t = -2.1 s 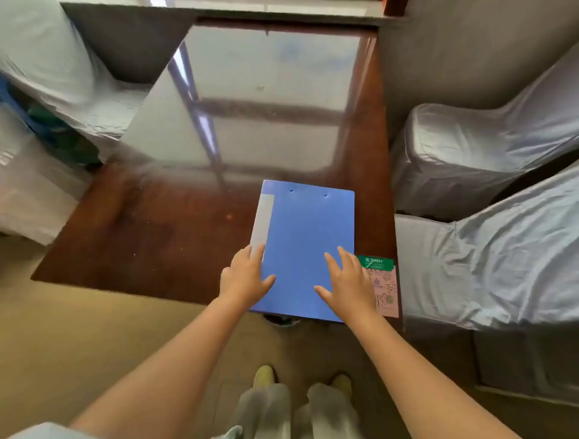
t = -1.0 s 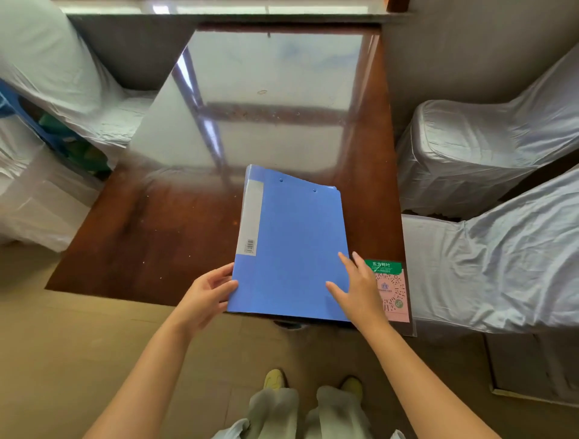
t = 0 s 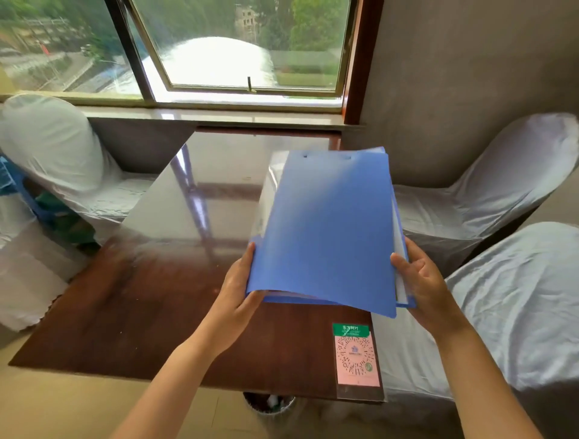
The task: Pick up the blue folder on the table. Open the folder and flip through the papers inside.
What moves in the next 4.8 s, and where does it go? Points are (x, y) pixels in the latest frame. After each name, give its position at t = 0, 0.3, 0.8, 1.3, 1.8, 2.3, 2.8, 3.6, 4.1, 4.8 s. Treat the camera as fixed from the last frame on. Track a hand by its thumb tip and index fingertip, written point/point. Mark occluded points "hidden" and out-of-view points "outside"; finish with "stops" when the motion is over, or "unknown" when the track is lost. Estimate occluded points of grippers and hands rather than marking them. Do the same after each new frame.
blue folder: (327, 228) (279, 224) (268, 209) (266, 233) (259, 223) (253, 219) (257, 221) (260, 218) (252, 218) (249, 223)
orange-bordered menu sheet: hidden (344, 232) (355, 197) (338, 228) (342, 223) (337, 217) (301, 206) (228, 204) (210, 206) (215, 215)
orange-bordered menu sheet: hidden hidden hidden hidden hidden hidden (356, 206) (355, 222) (340, 215) (327, 218)
left hand: (269, 285)/(254, 240) (260, 256)/(260, 249) (251, 293)/(246, 251) (247, 294)/(239, 271) (243, 300)/(241, 287) (240, 305)/(235, 294) (253, 307)/(248, 287) (257, 305)/(254, 283) (242, 306)/(235, 282) (247, 311)/(237, 285)
right hand: (389, 256)/(380, 235) (400, 268)/(402, 235) (413, 251)/(426, 216) (394, 271)/(395, 244) (405, 269)/(403, 237) (401, 266)/(397, 254) (352, 225)/(321, 212) (313, 268)/(315, 229) (401, 278)/(398, 253) (371, 224)/(365, 197)

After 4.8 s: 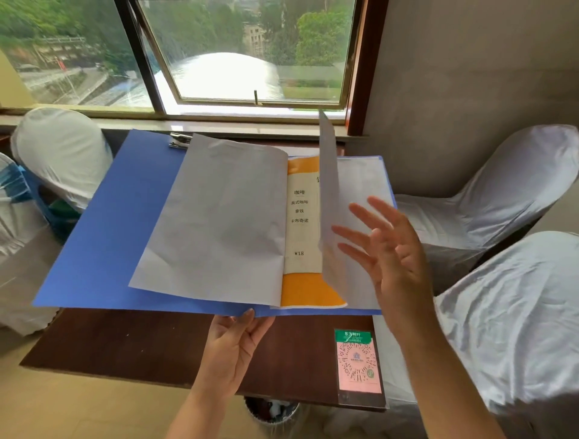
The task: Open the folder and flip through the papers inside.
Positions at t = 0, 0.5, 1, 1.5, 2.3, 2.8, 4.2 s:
blue folder: (253, 228) (263, 234) (254, 231) (252, 231) (244, 232) (246, 236) (237, 233)
orange-bordered menu sheet: (222, 220) (176, 235) hidden hidden hidden hidden hidden
orange-bordered menu sheet: (326, 222) (248, 223) (226, 216) (214, 226) (203, 228) (203, 231) hidden
menu sheet with drink photos: (360, 195) (359, 234) (349, 237) (340, 234) (332, 229) (289, 213) (196, 229)
left hand: (250, 312)/(241, 287) (253, 315)/(245, 285) (253, 319)/(255, 295) (245, 322)/(239, 297) (238, 321)/(229, 295) (244, 322)/(233, 292) (224, 324)/(215, 299)
right hand: (367, 228)/(361, 203) (266, 275)/(282, 225) (257, 289)/(247, 251) (397, 303)/(398, 256) (388, 260)/(385, 253) (293, 284)/(297, 233) (380, 274)/(397, 244)

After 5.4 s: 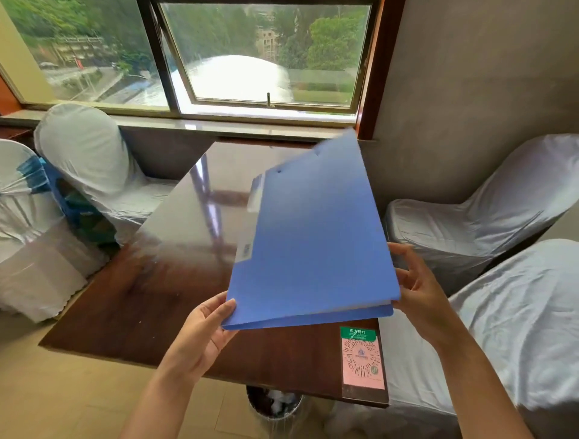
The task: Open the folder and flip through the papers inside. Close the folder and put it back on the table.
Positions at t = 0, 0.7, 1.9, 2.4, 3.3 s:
blue folder: (312, 240) (298, 277) (290, 315) stops
left hand: (234, 301)/(247, 289) (235, 315)/(242, 302) (245, 397)/(258, 360) (244, 394)/(258, 363) (248, 393)/(261, 363)
right hand: (372, 280)/(375, 249) (350, 326)/(352, 315) (310, 396)/(311, 359) (319, 403)/(317, 368) (322, 403)/(322, 370)

